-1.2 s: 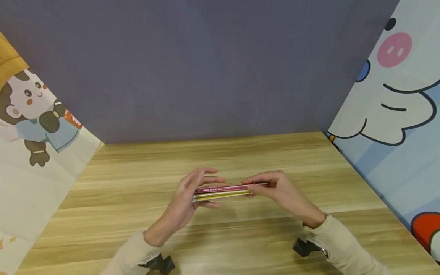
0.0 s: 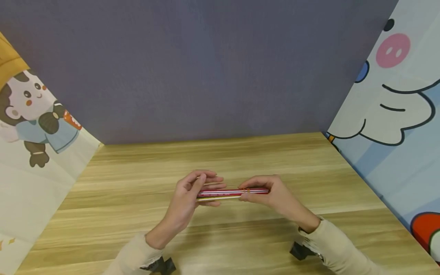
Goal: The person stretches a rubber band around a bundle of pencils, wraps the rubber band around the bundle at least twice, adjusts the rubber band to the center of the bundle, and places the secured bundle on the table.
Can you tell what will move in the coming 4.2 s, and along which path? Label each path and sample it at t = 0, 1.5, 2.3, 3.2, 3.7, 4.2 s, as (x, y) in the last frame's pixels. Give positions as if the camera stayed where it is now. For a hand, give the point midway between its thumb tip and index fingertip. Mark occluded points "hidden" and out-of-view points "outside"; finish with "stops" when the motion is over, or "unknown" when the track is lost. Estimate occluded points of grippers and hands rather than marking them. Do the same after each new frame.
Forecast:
bundle of pencils with rubber band: (232, 194) (235, 197) (232, 208) (231, 206) (231, 199) (231, 200)
left hand: (210, 175) (217, 183) (223, 190) (222, 187) (227, 201) (216, 207)
right hand: (245, 192) (245, 200) (238, 217) (237, 212) (244, 203) (245, 204)

